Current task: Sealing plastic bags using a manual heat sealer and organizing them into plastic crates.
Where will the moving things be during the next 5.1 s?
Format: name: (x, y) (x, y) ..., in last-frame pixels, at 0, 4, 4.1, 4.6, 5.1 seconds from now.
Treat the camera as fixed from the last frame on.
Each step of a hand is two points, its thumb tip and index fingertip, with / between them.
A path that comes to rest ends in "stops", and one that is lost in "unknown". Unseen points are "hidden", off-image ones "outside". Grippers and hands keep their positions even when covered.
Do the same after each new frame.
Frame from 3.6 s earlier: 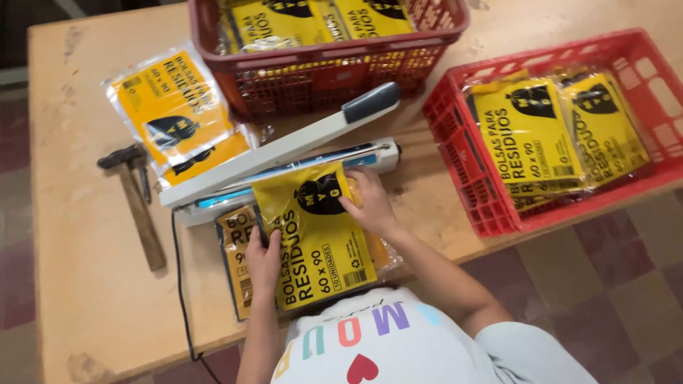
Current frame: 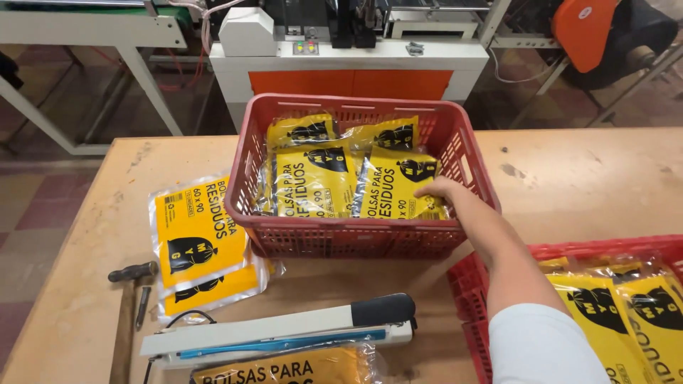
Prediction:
yellow trash bag packet: (398, 189) outside outside outside outside
right hand: (416, 200)/(430, 192) outside outside (367, 335)/(355, 336) (344, 331)/(352, 327)

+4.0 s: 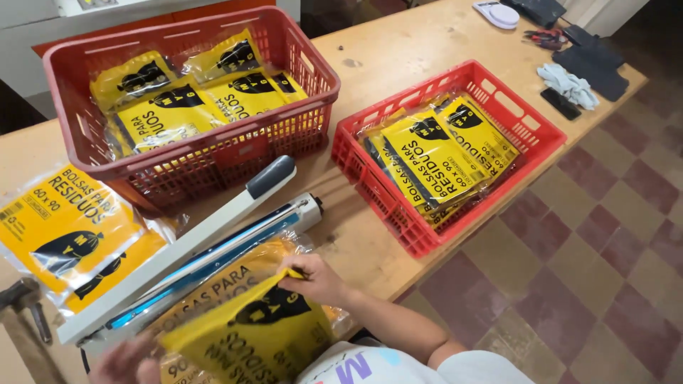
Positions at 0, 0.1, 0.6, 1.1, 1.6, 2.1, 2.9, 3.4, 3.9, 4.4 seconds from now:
yellow trash bag packet: (254, 336) (263, 334) (286, 311) (267, 317) (267, 322) (263, 324) (258, 313) (256, 314) (257, 318) (266, 327)
right hand: (275, 285)/(279, 282) (270, 284)/(275, 281) (285, 222)/(277, 230) (268, 236)/(274, 230) (243, 250)/(249, 252) (202, 235)/(228, 226) (200, 248)/(226, 231) (201, 247)/(227, 230) (200, 235)/(222, 230) (219, 272)/(210, 263)

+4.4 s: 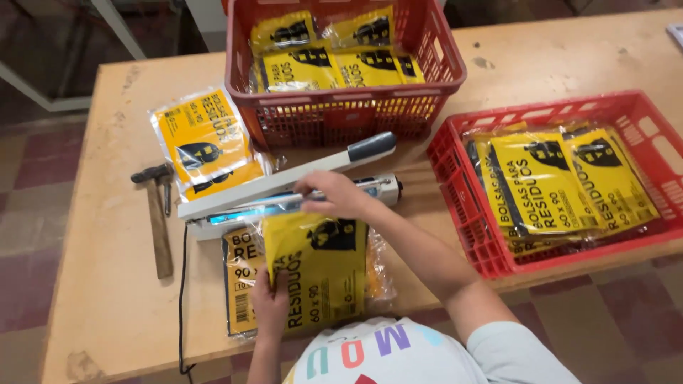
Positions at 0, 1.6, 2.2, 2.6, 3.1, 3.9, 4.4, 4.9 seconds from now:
yellow trash bag packet: (317, 272) (385, 254) (548, 184) stops
yellow trash bag packet: (368, 69) (368, 69) (368, 69) (368, 69) (371, 79) outside (300, 246) (311, 282)
left hand: (286, 271)/(286, 272) (359, 285)/(354, 258) (335, 262)/(332, 260) (311, 268)/(309, 263) (286, 267)/(285, 265) (291, 258)/(294, 255) (267, 254)/(263, 249) (252, 236)/(253, 235)
right hand: (301, 205)/(296, 195) (463, 229)/(473, 233) (554, 127)/(569, 113) (370, 80)/(374, 68) (331, 88)/(351, 78) (322, 39)/(320, 41) (350, 257)/(345, 234) (340, 219)/(344, 216)

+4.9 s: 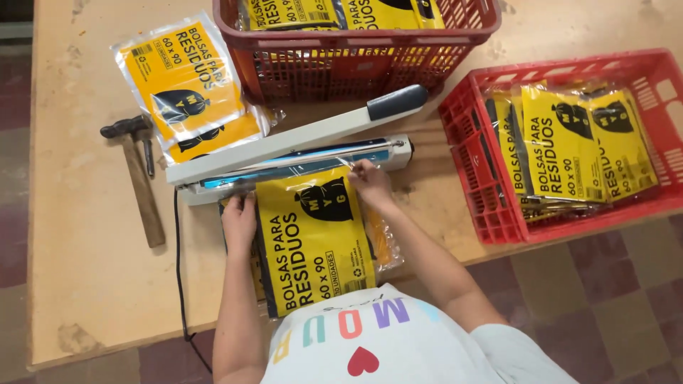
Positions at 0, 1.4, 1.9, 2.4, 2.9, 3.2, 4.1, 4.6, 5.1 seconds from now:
yellow trash bag packet: (315, 241) (309, 222) (310, 223) (311, 225) (313, 226) (311, 221) (622, 138) stops
right hand: (343, 175)/(347, 172) (294, 139)/(315, 132) (295, 140)/(316, 136) (296, 139)/(317, 137) (321, 120)/(320, 123) (361, 177)/(378, 157) (520, 76)/(522, 62) (386, 28)/(397, 17) (394, 33)/(404, 28)

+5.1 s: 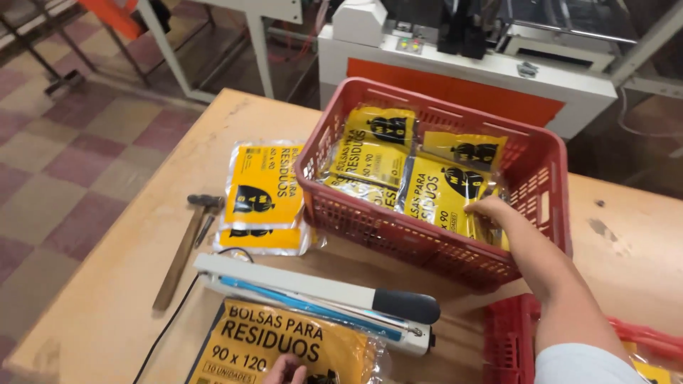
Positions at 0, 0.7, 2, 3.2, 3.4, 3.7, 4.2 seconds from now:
white manual heat sealer: (315, 302) (315, 302) (315, 302) (303, 297) (303, 294) (303, 292) (295, 292)
yellow trash bag packet: (448, 199) (449, 282) outside (280, 377) (281, 374) (282, 374) outside
left hand: (307, 367)/(303, 369) outside/(313, 365) (259, 298)/(264, 298) (260, 315)/(258, 321) (262, 317)/(259, 319) (264, 320)/(259, 320) (259, 328)/(252, 318)
right hand: (465, 212)/(477, 211) (552, 242)/(586, 292) (367, 319)/(378, 320) (315, 283)/(347, 278) (315, 282)/(345, 286) (315, 282)/(347, 278) (294, 288)/(313, 272)

